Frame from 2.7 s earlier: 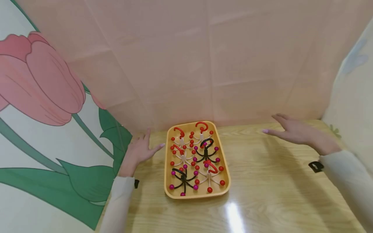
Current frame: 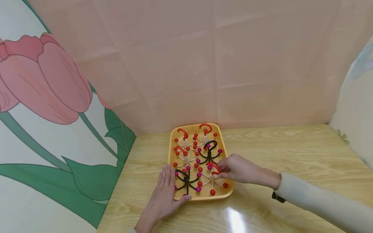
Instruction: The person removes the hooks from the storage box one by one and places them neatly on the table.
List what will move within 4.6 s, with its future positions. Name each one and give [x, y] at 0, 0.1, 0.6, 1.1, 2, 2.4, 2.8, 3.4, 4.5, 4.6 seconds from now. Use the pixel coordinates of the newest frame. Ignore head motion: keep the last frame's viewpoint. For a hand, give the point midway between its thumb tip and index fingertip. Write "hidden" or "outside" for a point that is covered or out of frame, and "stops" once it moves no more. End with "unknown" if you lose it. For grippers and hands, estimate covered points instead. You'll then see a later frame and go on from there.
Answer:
white multi-prong hook with red top and red beads: [212, 178] [212, 177] [212, 178] [212, 178] [211, 174] [212, 172] [217, 165] [233, 151] [239, 139] [239, 138]
right hand: [224, 178] [225, 177] [223, 172] [224, 171] [226, 167] [227, 163] [232, 155] [250, 141] [254, 128] [254, 128]

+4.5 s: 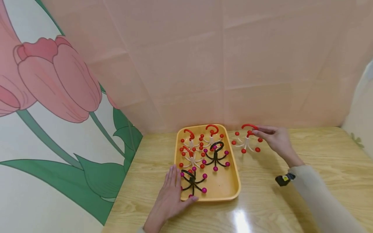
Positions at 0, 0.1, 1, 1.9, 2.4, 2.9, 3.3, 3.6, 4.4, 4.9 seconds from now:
right hand: [262, 130] [261, 129] [260, 128] [254, 127] [229, 142] [207, 164] [198, 174] [195, 177] stops

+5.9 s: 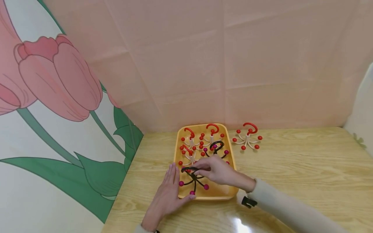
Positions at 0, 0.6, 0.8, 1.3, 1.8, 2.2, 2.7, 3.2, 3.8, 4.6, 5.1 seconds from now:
black multi-prong hook with magenta beads: [194, 177] [201, 171] [208, 167] [233, 157] [259, 148] [274, 142] [278, 138] stops
right hand: [199, 172] [211, 164] [220, 160] [249, 149] [277, 139] [291, 133] [295, 129] [292, 127] [289, 128] [290, 129] [292, 121]

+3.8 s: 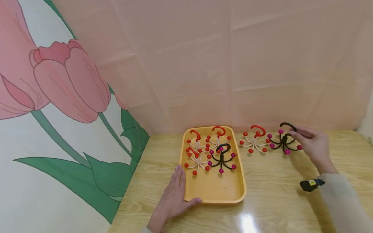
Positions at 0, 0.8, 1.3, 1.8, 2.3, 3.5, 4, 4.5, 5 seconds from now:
right hand: [298, 131] [299, 131] [301, 124] [286, 122] [254, 137] [234, 147] [232, 150] stops

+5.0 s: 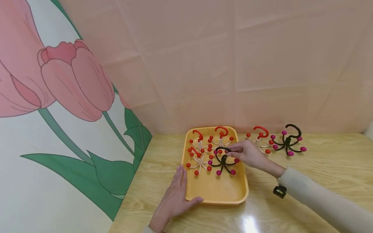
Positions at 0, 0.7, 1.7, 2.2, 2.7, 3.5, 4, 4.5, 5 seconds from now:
black multi-prong hook with magenta beads: [224, 159] [224, 155] [244, 145] [252, 149] [262, 151] [269, 153] [268, 155] [265, 154] [264, 154]
right hand: [234, 153] [237, 148] [259, 135] [269, 138] [279, 141] [286, 143] [283, 145] [280, 144] [280, 145]

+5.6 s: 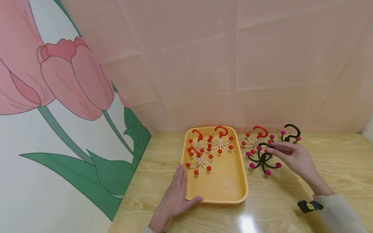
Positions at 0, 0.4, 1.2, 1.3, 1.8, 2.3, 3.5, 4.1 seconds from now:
right hand: [278, 149] [272, 144] [231, 148] [226, 149] [209, 150] [202, 154] [204, 154] [205, 152]

